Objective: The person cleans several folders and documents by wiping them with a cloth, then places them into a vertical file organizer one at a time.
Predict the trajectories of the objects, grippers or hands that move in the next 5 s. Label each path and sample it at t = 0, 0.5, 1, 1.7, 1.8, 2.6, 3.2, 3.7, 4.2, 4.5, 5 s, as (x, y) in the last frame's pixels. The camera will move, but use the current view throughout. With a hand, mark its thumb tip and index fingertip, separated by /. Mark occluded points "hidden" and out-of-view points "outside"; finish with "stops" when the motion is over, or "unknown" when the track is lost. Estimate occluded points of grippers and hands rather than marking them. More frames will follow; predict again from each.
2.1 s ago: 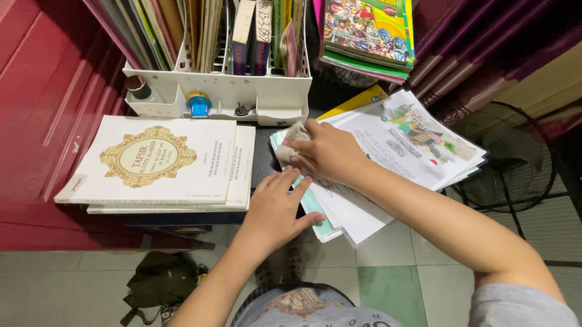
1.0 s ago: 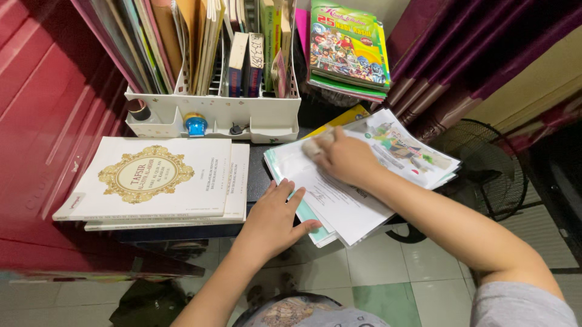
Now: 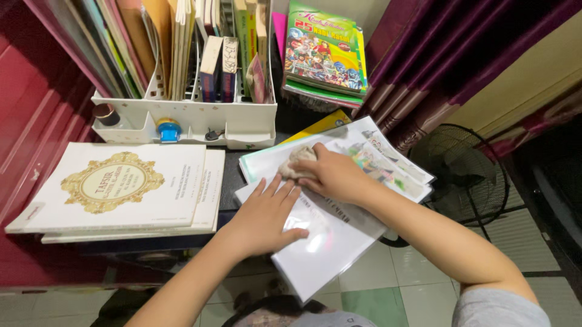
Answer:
beige cleaning cloth: (298, 163) (352, 132) (346, 160) (332, 187) (351, 182) (350, 191) (331, 197) (413, 195) (422, 192) (412, 174) (292, 200)
laminated white certificate: (329, 213) (321, 218) (324, 211) (318, 207) (318, 208) (314, 208) (312, 207) (314, 204) (324, 198) (331, 187) (338, 183)
left hand: (305, 235)/(295, 187) (300, 246)/(290, 195) (302, 249)/(291, 192) (314, 223)/(291, 178) (314, 222)/(290, 177) (313, 224)/(305, 184) (312, 222)/(301, 183) (319, 223)/(304, 182) (326, 218)/(314, 178) (329, 201)/(320, 164) (283, 217)/(279, 173)
right hand: (307, 181)/(297, 165) (347, 148)/(349, 136) (342, 177)/(341, 153) (333, 202)/(327, 180) (348, 192)/(344, 171) (346, 207)/(347, 187) (331, 218)/(330, 195) (409, 191)/(411, 174) (417, 186)/(420, 170) (407, 173)/(408, 154) (307, 216)/(296, 195)

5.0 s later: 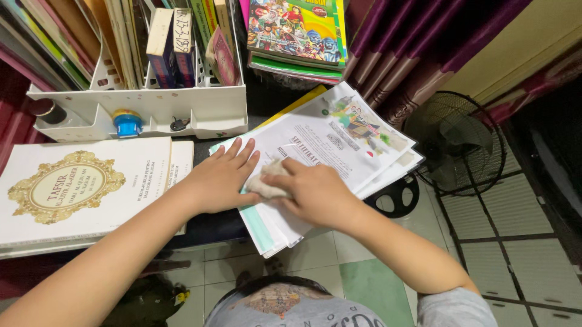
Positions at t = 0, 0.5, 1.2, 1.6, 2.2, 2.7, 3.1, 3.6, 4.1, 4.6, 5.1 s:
beige cleaning cloth: (268, 182) (317, 155) (284, 218) (325, 182) (273, 183) (278, 187) (315, 139) (353, 118) (384, 129) (396, 143) (484, 109)
laminated white certificate: (318, 159) (318, 162) (316, 164) (314, 160) (310, 156) (312, 154) (316, 156) (315, 159) (304, 164) (303, 170) (308, 146)
left hand: (261, 199)/(255, 151) (266, 195)/(256, 150) (266, 198)/(255, 150) (267, 196)/(256, 148) (263, 210)/(243, 136) (257, 209)/(246, 140) (260, 211)/(251, 146) (258, 209)/(251, 147) (256, 221)/(280, 172) (269, 237)/(297, 212) (233, 128)/(251, 130)
right hand: (285, 197)/(272, 176) (319, 172)/(315, 152) (304, 236)/(276, 224) (341, 207)/(321, 187) (292, 198)/(262, 195) (297, 207)/(276, 187) (319, 154)/(317, 137) (347, 126)/(347, 109) (378, 125)/(387, 121) (391, 133)/(397, 118) (487, 108)/(494, 92)

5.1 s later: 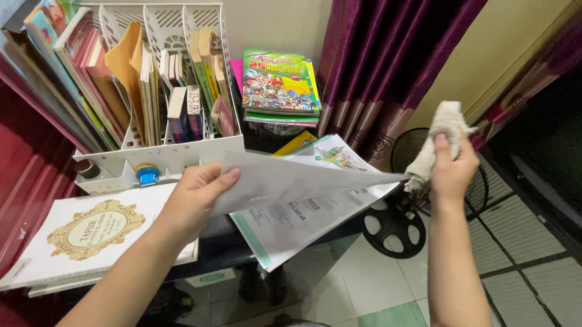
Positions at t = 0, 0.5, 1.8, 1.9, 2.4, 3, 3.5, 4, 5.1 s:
beige cleaning cloth: (440, 138) (464, 130) (313, 153) (280, 187) (334, 145) (324, 168) (306, 202) (374, 176) (328, 193)
laminated white certificate: (296, 182) (312, 201) (298, 209) (302, 205) (303, 209) (299, 213) (300, 211) (300, 209) (304, 206)
left hand: (234, 172)/(249, 174) (236, 197)/(210, 164) (273, 246)/(256, 213) (273, 247)/(256, 215) (273, 246)/(257, 215) (295, 228)/(277, 195) stops
right hand: (441, 137)/(444, 124) (464, 127)/(474, 105) (313, 168)/(309, 152) (290, 196)/(280, 179) (329, 149)/(330, 138) (321, 177)/(316, 162) (317, 209)/(310, 192) (366, 179)/(372, 172) (327, 207)/(327, 189)

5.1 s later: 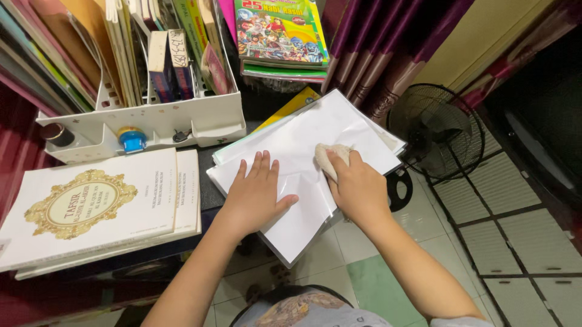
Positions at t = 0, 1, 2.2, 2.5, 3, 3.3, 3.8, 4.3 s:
beige cleaning cloth: (331, 159) (275, 150) (310, 178) (267, 209) (221, 165) (267, 189) (250, 150) (145, 173)
laminated white certificate: (305, 173) (297, 175) (299, 169) (298, 169) (299, 167) (301, 162) (299, 166) (291, 186)
left hand: (294, 199)/(273, 161) (292, 185)/(286, 154) (310, 227)/(320, 183) (265, 268)/(279, 221) (263, 188)/(233, 157) (304, 233)/(284, 191) (274, 178)/(264, 156) (176, 203)/(166, 168)
right hand: (330, 173)/(330, 154) (304, 167)/(295, 155) (322, 170)/(301, 149) (315, 161)/(303, 148) (314, 159)/(302, 147) (316, 160)/(303, 147) (322, 176)/(307, 160) (344, 193)/(331, 183)

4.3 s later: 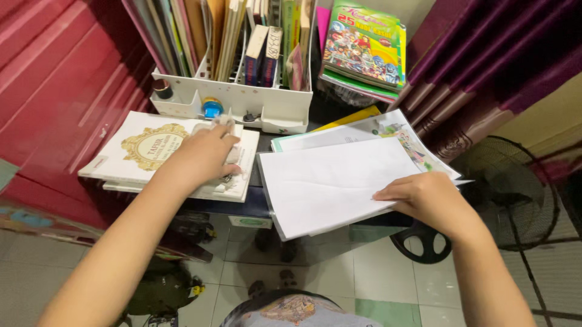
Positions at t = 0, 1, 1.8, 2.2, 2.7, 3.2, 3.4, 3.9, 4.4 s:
beige cleaning cloth: (218, 138) (210, 157) stops
laminated white certificate: (341, 184) (79, 21) outside outside outside outside outside outside outside
left hand: (238, 169)/(239, 137) (42, 85)/(29, 42) outside outside outside outside outside (139, 18)/(132, 16) (132, 26)/(137, 34)
right hand: (390, 205)/(380, 192) (201, 31)/outside (157, 8)/outside (149, 12)/outside (138, 3)/outside (138, 1)/outside (140, 3)/outside (141, 3)/outside (141, 2)/outside

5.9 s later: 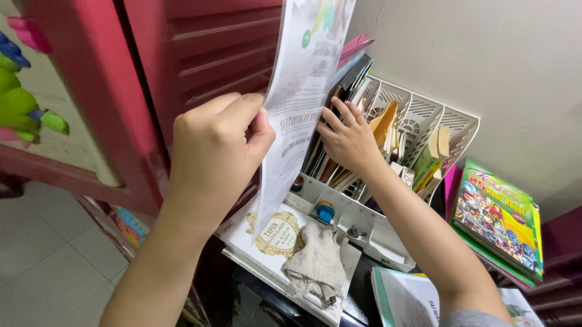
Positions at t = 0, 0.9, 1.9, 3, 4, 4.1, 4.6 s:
beige cleaning cloth: (316, 263) (316, 263) (316, 263) (310, 262) outside outside outside
laminated white certificate: (298, 109) (286, 99) (342, 79) (326, 121) hidden hidden hidden
left hand: (262, 112)/(260, 109) (248, 97)/(246, 90) (309, 116)/(310, 114) (297, 225)/(284, 217) outside outside outside
right hand: (326, 140)/(318, 122) (337, 136)/(316, 116) (335, 131)/(339, 109) (303, 286)/(303, 250) outside outside outside

